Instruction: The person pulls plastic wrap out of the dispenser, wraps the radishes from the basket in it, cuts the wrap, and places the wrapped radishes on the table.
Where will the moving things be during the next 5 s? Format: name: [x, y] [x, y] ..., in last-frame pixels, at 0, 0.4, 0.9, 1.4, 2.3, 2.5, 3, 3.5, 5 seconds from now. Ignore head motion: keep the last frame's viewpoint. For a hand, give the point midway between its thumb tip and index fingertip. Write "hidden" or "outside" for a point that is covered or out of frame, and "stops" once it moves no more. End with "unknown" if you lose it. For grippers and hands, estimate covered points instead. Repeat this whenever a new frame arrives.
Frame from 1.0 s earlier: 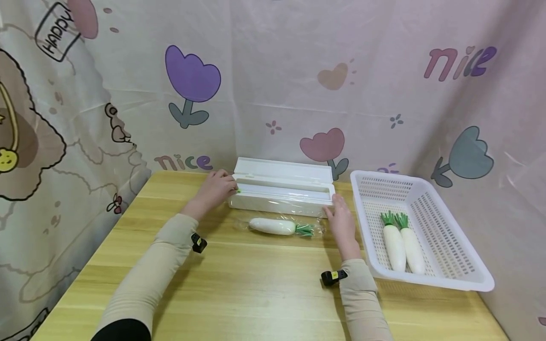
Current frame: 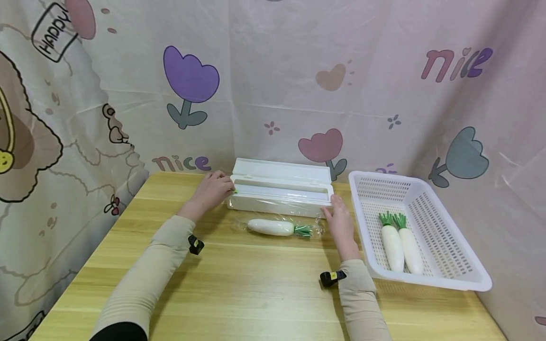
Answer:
clear plastic wrap sheet: [279, 215] [279, 215] [279, 215] [279, 215] [278, 215] [279, 215] [279, 218] [277, 220] [277, 238]
left hand: [227, 192] [226, 192] [225, 192] [221, 191] [222, 196] [227, 199] [229, 200] [226, 204] [217, 235]

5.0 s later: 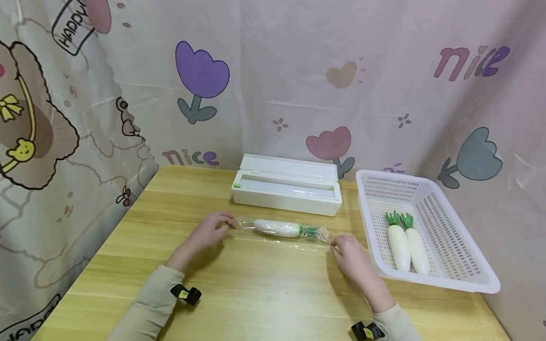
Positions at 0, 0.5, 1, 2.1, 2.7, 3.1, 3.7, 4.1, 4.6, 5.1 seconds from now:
clear plastic wrap sheet: [283, 234] [282, 235] [283, 234] [284, 234] [286, 225] [288, 221] [288, 223] [286, 224] [289, 226] [285, 229]
left hand: [224, 229] [228, 221] [236, 215] [246, 229] [248, 220] [248, 217] [249, 215] [245, 216] [245, 217] [241, 223]
right hand: [327, 249] [315, 238] [311, 239] [316, 244] [318, 239] [321, 233] [321, 234] stops

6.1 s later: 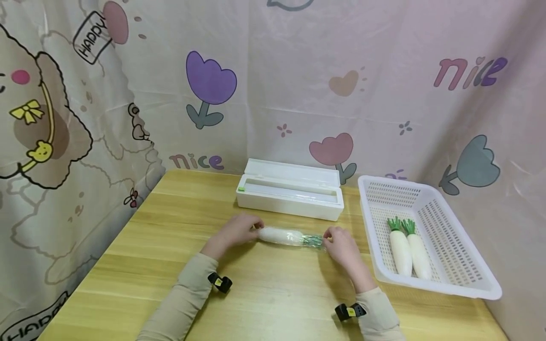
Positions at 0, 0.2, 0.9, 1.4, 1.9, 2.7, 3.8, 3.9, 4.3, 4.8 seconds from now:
white radish with green leaves: [288, 238] [288, 240] [281, 240] [254, 235] [229, 229] [199, 215] [186, 200] stops
clear plastic wrap sheet: [290, 238] [289, 240] [283, 240] [256, 236] [232, 229] [201, 214] [190, 199] [190, 199] [185, 197] [185, 197]
left hand: [256, 234] [257, 236] [250, 242] [223, 233] [195, 224] [166, 209] [152, 199] [153, 199] [165, 196] [206, 187]
right hand: [320, 242] [319, 242] [309, 243] [283, 242] [254, 237] [218, 229] [214, 219] [219, 218] [254, 207] [300, 193]

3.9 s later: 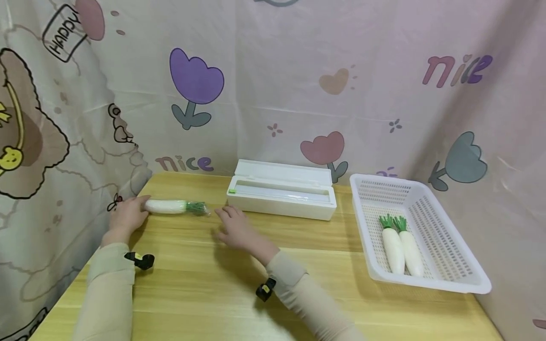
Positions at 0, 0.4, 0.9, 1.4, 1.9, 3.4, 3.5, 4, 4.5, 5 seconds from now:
left hand: [138, 204] [151, 201] [195, 190] [226, 191] [239, 191] [242, 191] [241, 190] [242, 189] [243, 187] [242, 184]
right hand: [209, 222] [246, 210] [292, 194] [307, 195] [317, 198] [318, 201] [318, 201] [319, 199] stops

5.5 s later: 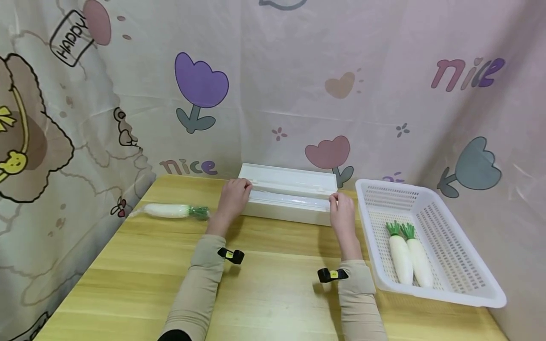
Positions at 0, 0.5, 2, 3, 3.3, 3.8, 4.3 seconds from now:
clear plastic wrap sheet: [290, 197] [290, 194] [293, 186] [296, 178] [298, 175] [300, 188] [295, 219]
left hand: [245, 186] [244, 183] [247, 161] [248, 149] [247, 145] [249, 170] [236, 231]
right hand: [328, 199] [329, 196] [341, 176] [347, 162] [352, 158] [359, 176] [356, 237]

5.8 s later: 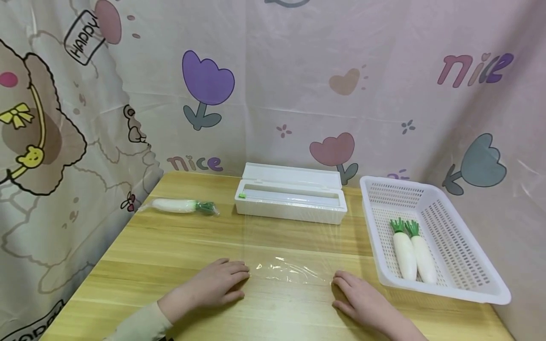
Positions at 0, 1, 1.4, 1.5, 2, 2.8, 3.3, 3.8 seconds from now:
right hand: [328, 295] [342, 312] [374, 282] [383, 266] [406, 209] [397, 223] [394, 238] [396, 237]

